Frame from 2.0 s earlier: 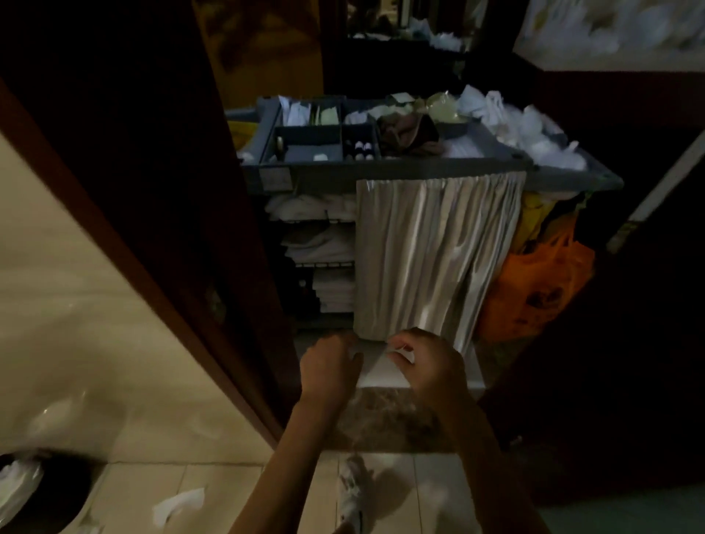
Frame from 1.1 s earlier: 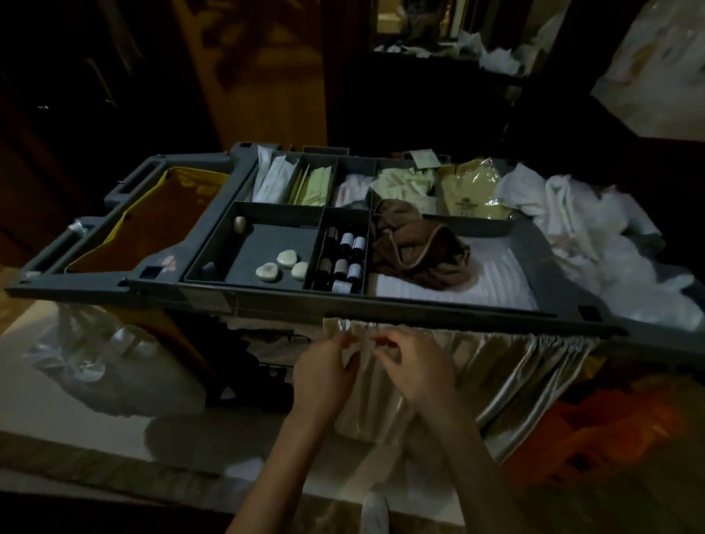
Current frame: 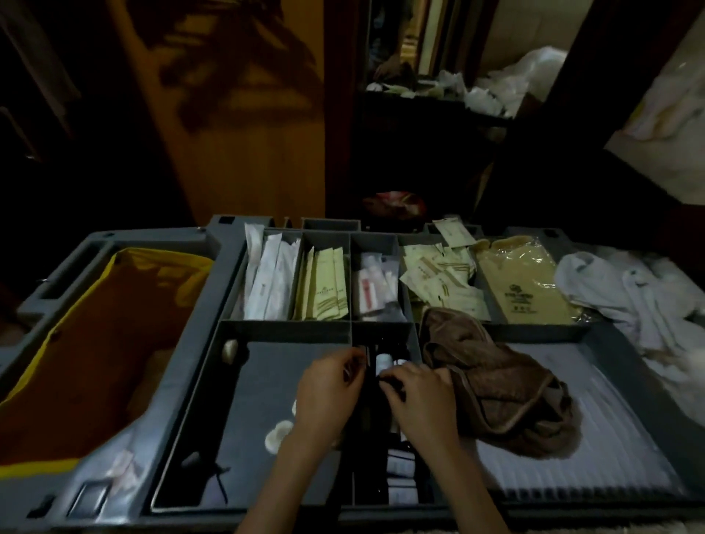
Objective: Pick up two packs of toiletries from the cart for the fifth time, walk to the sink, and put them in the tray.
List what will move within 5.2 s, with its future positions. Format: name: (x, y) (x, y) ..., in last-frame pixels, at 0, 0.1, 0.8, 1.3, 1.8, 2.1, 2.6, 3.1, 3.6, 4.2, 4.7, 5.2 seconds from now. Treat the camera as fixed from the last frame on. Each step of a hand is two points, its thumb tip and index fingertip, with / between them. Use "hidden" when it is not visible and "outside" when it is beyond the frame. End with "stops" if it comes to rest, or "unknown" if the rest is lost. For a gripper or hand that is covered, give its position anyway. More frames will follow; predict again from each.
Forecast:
clear toiletry pack with pink nail file: (372, 288) (372, 288) (374, 284) (372, 278) (322, 282) (318, 287) (319, 290) (318, 288) (346, 307) (339, 311) (412, 331) outside
clear toiletry pack with pink nail file: hidden hidden hidden hidden (366, 276) (367, 279) (365, 281) (375, 286) (373, 307) (366, 311) (456, 339) outside
left hand: (362, 363)/(366, 352) (363, 351)/(367, 339) (327, 307)/(333, 300) (327, 303)/(333, 293) (316, 293)/(318, 300) (309, 294)/(311, 297) (310, 301)/(310, 293) (307, 300)/(311, 290) (351, 315)/(350, 303) (352, 324)/(342, 308) (431, 354)/(430, 336) outside
right hand: (382, 381)/(378, 381) (386, 364)/(384, 365) (367, 287)/(384, 273) (368, 289)/(388, 272) (327, 302)/(334, 297) (368, 290)/(378, 278) (368, 292)/(376, 270) (390, 267)/(404, 248) (376, 286)/(393, 263) (361, 323)/(365, 311) (445, 354)/(448, 351) outside

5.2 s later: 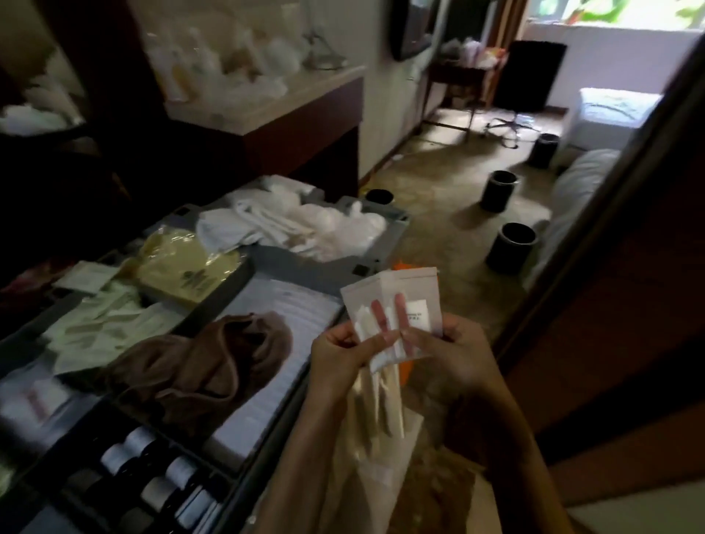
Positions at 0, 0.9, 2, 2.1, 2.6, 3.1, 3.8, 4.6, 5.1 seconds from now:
clear toiletry pack with pink nail file: (368, 320) outside hidden hidden hidden hidden hidden hidden hidden
clear toiletry pack with pink nail file: (411, 313) outside hidden hidden hidden hidden hidden hidden hidden
left hand: (391, 335)/(385, 322) outside unknown
right hand: (408, 330)/(402, 327) outside unknown

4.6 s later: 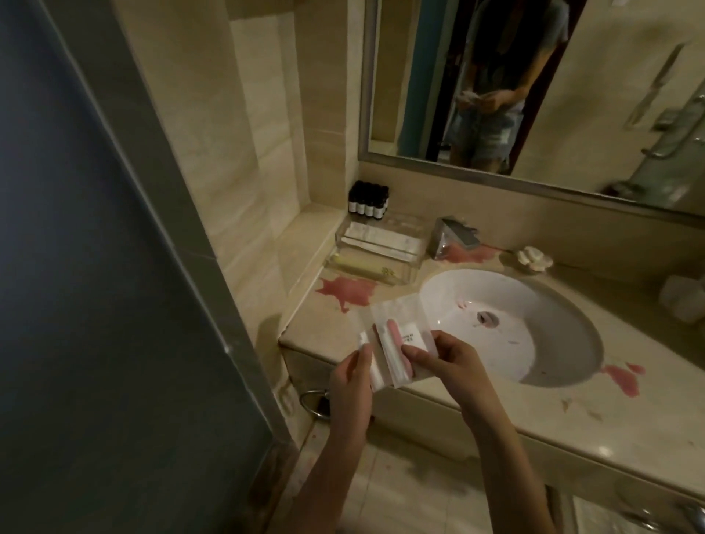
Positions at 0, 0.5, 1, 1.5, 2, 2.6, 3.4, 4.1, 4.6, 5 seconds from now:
clear toiletry pack with pink nail file: (371, 350) (342, 286) (352, 223) (346, 241) (341, 241) (338, 244) (343, 242) (370, 245) (366, 236) (363, 239)
clear toiletry pack with pink nail file: (404, 339) (362, 288) (360, 233) (363, 237) (352, 246) (350, 251) (351, 249) (361, 235) hidden hidden
left hand: (369, 344)/(372, 338) (346, 300)/(348, 297) (353, 243)/(354, 241) (340, 260)/(340, 261) (334, 264)/(338, 263) (330, 265)/(332, 264) (335, 263)/(339, 263) (366, 248)/(361, 259) (352, 248)/(348, 238) (361, 256)/(356, 248)
right hand: (405, 344)/(407, 339) (367, 290)/(368, 283) (364, 235)/(363, 230) (369, 240)/(371, 241) (359, 241)/(359, 245) (353, 261)/(355, 244) (349, 254)/(343, 252) (370, 254)/(366, 247) (373, 251)/(376, 254) (365, 250)/(368, 255)

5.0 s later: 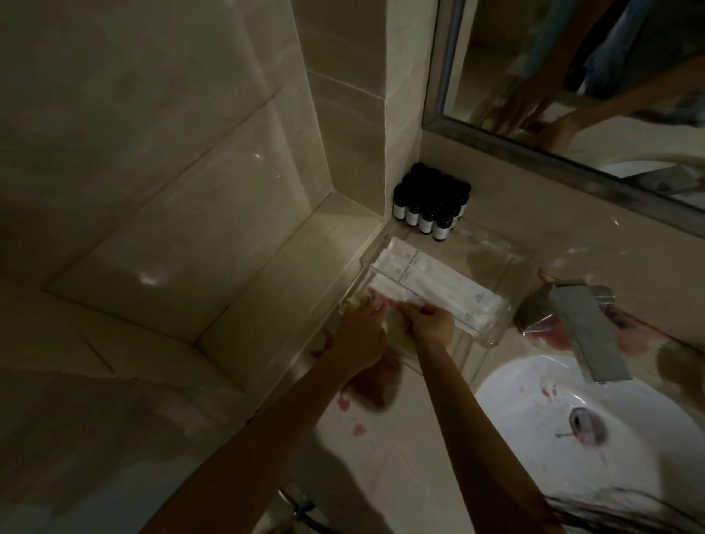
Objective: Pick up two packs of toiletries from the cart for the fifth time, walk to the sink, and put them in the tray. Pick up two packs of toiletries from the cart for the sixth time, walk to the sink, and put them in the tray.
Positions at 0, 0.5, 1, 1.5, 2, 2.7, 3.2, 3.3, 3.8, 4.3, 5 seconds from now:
clear toiletry pack with pink nail file: (391, 304) (393, 303) (395, 302) (389, 306) (358, 336) hidden hidden hidden hidden hidden hidden
left hand: (386, 323)/(386, 296) (387, 323)/(386, 291) (387, 331)/(391, 291) (378, 328)/(374, 294) (295, 402)/(292, 384) outside unknown
right hand: (399, 302)/(404, 310) (416, 315)/(419, 313) (407, 312)/(409, 316) (417, 318)/(422, 313) (321, 386)/(320, 390) outside unknown

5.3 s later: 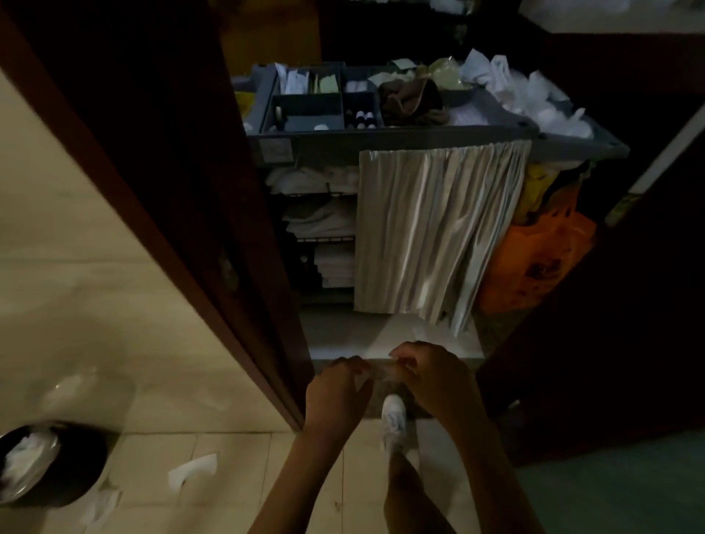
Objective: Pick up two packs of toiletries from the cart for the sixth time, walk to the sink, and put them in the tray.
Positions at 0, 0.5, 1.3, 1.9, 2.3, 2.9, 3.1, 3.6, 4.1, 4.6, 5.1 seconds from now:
clear toiletry pack with pink nail file: hidden (357, 86) (357, 86) (357, 86) (355, 83) (356, 81) (357, 72) (331, 71) (323, 71) stops
clear toiletry pack with pink nail file: hidden hidden hidden hidden hidden hidden hidden (347, 63) (353, 82) (353, 81) (357, 65)
left hand: (370, 369)/(370, 363) (395, 201)/(392, 195) (355, 104)/(354, 99) (330, 84)/(332, 74) (331, 91)/(333, 81) (330, 85)/(332, 74) (332, 79)/(331, 71) (331, 72)/(331, 76) (321, 69)/(324, 73) stops
right hand: (392, 355)/(390, 350) (404, 192)/(401, 191) (367, 116)/(364, 117) (349, 86)/(349, 84) (354, 84)/(362, 74) (358, 80)/(363, 70) (360, 72)/(366, 67) (338, 71)/(337, 72) (349, 85)/(358, 79) (354, 88)/(359, 76) (357, 61)/(363, 59)

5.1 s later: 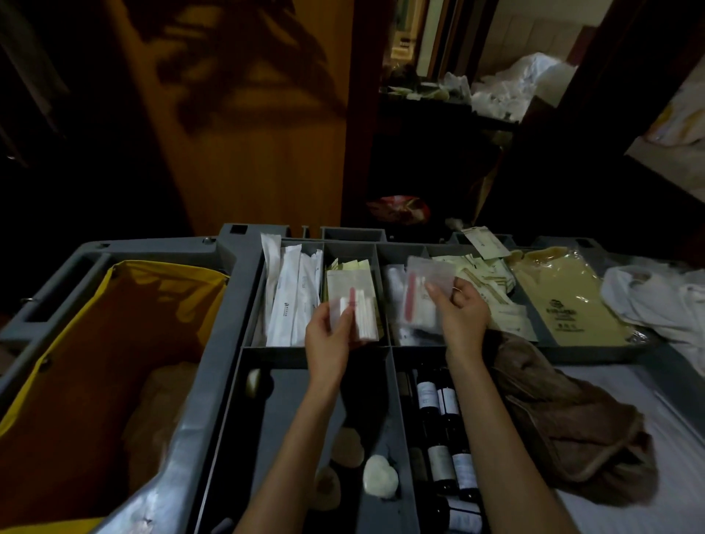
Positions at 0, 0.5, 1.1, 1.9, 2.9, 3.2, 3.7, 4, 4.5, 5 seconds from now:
clear toiletry pack with pink nail file: (352, 305) (403, 323) (590, 416) outside hidden hidden hidden hidden hidden hidden
clear toiletry pack with pink nail file: (426, 294) (441, 330) (657, 448) hidden hidden hidden hidden hidden hidden hidden
left hand: (350, 304)/(354, 302) (405, 334)/(407, 320) (632, 457)/(611, 417) outside unknown
right hand: (427, 285)/(438, 279) (444, 316)/(448, 311) (659, 430)/(661, 430) outside unknown

